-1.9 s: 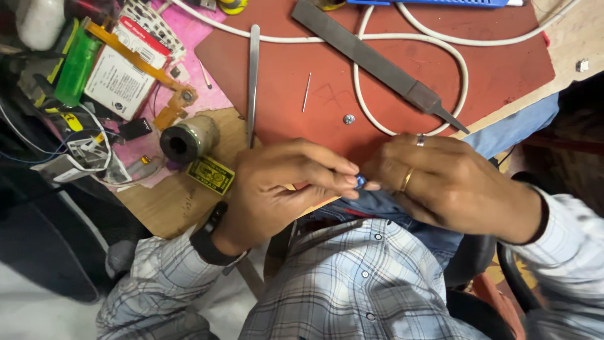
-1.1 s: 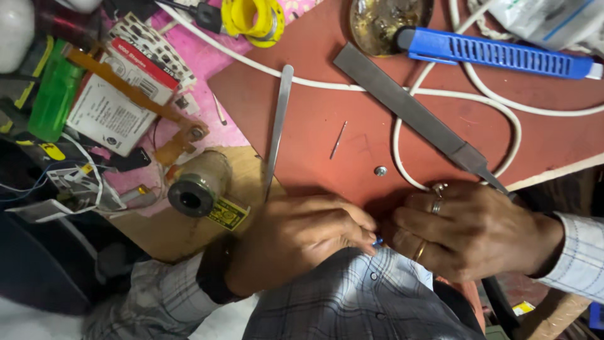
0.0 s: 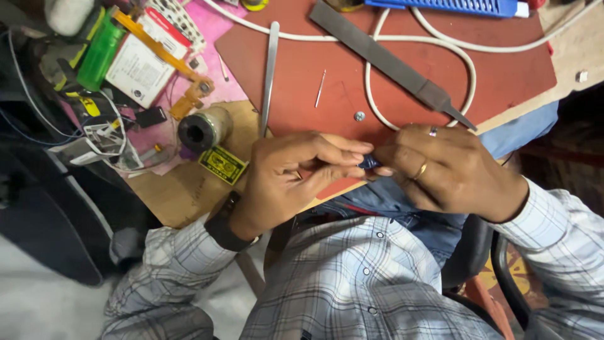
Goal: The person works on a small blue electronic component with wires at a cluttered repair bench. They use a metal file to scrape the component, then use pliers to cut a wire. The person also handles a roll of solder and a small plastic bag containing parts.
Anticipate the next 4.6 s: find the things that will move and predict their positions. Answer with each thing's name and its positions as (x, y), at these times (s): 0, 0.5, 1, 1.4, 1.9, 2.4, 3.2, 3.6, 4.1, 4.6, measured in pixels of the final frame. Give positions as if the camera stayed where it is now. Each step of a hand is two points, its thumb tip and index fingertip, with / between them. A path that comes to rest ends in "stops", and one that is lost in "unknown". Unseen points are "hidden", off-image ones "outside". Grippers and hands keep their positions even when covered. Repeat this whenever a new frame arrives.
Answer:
small blue component with wire: (368, 162) (369, 162) (368, 163) (365, 166) (363, 160) (364, 163) (368, 177) (366, 169) (368, 186) (371, 204)
left hand: (344, 166)/(351, 163) (347, 165)/(352, 164) (347, 168)/(354, 163) (347, 169)/(350, 166) (342, 163)/(336, 165) (348, 167)/(340, 160) (361, 185)/(365, 165) (358, 185)/(352, 173) (354, 207)/(362, 195) (370, 214)/(347, 205)
right hand: (397, 168)/(388, 155) (381, 163)/(386, 152) (377, 164)/(383, 153) (372, 170)/(380, 156) (380, 156)/(391, 146) (379, 163)/(389, 149) (374, 182)/(380, 153) (378, 170)/(387, 151) (374, 189)/(385, 171) (379, 199)/(391, 185)

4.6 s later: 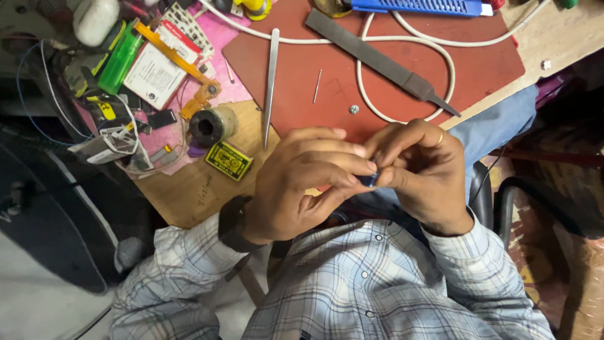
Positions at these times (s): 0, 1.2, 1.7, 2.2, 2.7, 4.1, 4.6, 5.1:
small blue component with wire: (369, 179) (374, 191) (365, 186) (363, 178) (359, 178) (358, 187) (351, 182) (345, 177)
red-handled cutting pliers: hidden hidden outside hidden hidden (410, 166) (386, 172) (366, 173)
left hand: (369, 188)/(347, 173) (374, 202)/(359, 186) (362, 198)/(324, 176) (359, 189)/(325, 172) (353, 187)/(320, 168) (345, 191)/(314, 179) (340, 186)/(302, 162) (331, 176)/(291, 153)
right hand: (377, 177)/(387, 165) (386, 188)/(396, 175) (503, 34)/(524, 16) unknown

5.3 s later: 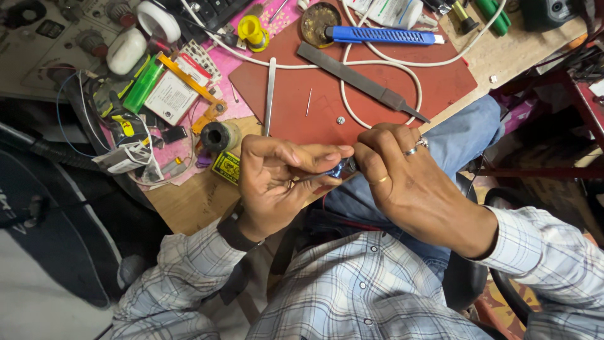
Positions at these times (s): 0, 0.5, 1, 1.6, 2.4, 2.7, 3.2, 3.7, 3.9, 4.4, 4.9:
small blue component with wire: (335, 170) (341, 169) (335, 136) (327, 150) (332, 156) (335, 158) stops
flat metal file: (360, 81) (360, 81) (360, 81) (357, 88) (409, 144) (404, 153) (388, 184) (384, 172) (390, 171) (379, 169) (346, 141)
red-handled cutting pliers: (351, 165) (357, 165) (446, 5) (470, 55) stops
left hand: (323, 171)/(289, 151) (332, 174)/(298, 156) (335, 146)/(326, 132) (331, 155)/(330, 145) (335, 173)/(345, 155) (327, 182)/(344, 161) (335, 165)/(317, 143) (321, 169)/(335, 157) (325, 168)/(336, 159) (328, 164)/(330, 152) (328, 164)/(326, 155)
right hand: (371, 182)/(358, 145) (380, 173)/(366, 141) (446, 24)/outside (383, 105)/(398, 87) (416, 173)/(419, 166) (410, 189)/(409, 170) (403, 222)/(405, 202) (404, 213)/(405, 198) (406, 213)/(410, 198) (397, 210)/(395, 200) (335, 178)/(351, 159)

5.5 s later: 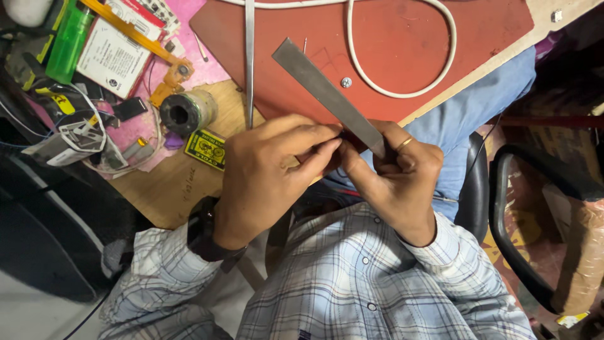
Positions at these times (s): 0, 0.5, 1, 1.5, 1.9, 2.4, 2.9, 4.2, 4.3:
small blue component with wire: (340, 136) (340, 131) (336, 130) (334, 134) (337, 135) (346, 138) (365, 146) (376, 157) (376, 157)
flat metal file: (338, 105) (387, 169) (379, 181) (400, 185) (386, 174) (444, 56) outside stops
left hand: (335, 142)/(333, 127) (332, 140)/(330, 129) (328, 141)/(325, 126) (325, 144)/(323, 134) (327, 145)/(321, 136) (334, 149)/(334, 141) (342, 157)/(345, 141) (353, 166)/(355, 151) (353, 167)/(354, 152)
right hand: (347, 146)/(359, 124) (403, 198)/(407, 181) (397, 208)/(391, 204) (418, 218)/(416, 212) (404, 215)/(404, 208) (455, 94)/(456, 106) (398, 136)/(415, 112) (415, 146)/(416, 129) (403, 149)/(399, 140)

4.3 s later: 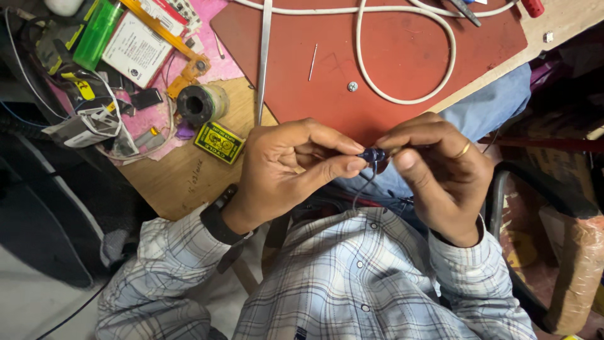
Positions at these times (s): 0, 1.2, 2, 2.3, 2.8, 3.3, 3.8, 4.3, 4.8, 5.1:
small blue component with wire: (374, 155) (373, 156) (374, 155) (373, 156) (373, 155) (367, 161) (310, 166) (361, 209) (377, 219) (370, 203)
left hand: (352, 163)/(353, 149) (352, 157)/(361, 145) (352, 160)/(363, 148) (352, 162)/(363, 151) (354, 159)/(361, 147) (355, 168)/(367, 149) (311, 171)/(296, 150) (361, 211)/(364, 201) (372, 223)/(383, 216) (370, 213)/(381, 202)
right hand: (398, 147)/(395, 140) (384, 160)/(388, 151) (384, 157)/(388, 149) (381, 155)/(378, 148) (381, 155)/(376, 149) (376, 156)/(373, 151) (415, 64)/(413, 54) (335, 83)/(311, 59) (341, 85)/(313, 66) (334, 76)/(308, 50)

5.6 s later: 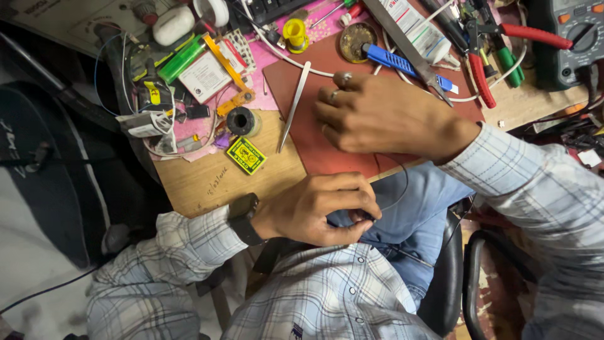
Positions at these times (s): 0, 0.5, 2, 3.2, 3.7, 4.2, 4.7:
small blue component with wire: (365, 216) hidden (360, 163) (358, 164) stops
left hand: (364, 228)/(373, 218) (362, 192)/(367, 180) (354, 170)/(362, 154) (352, 167)/(360, 153) (354, 168)/(360, 154) (351, 169)/(356, 154) (350, 170)/(354, 154)
right hand: (345, 126)/(339, 108) (396, 88)/(410, 56) (367, 180)/(381, 182) (367, 177)/(381, 182) (367, 174)/(380, 180) (367, 175)/(385, 181) (368, 177)/(387, 183)

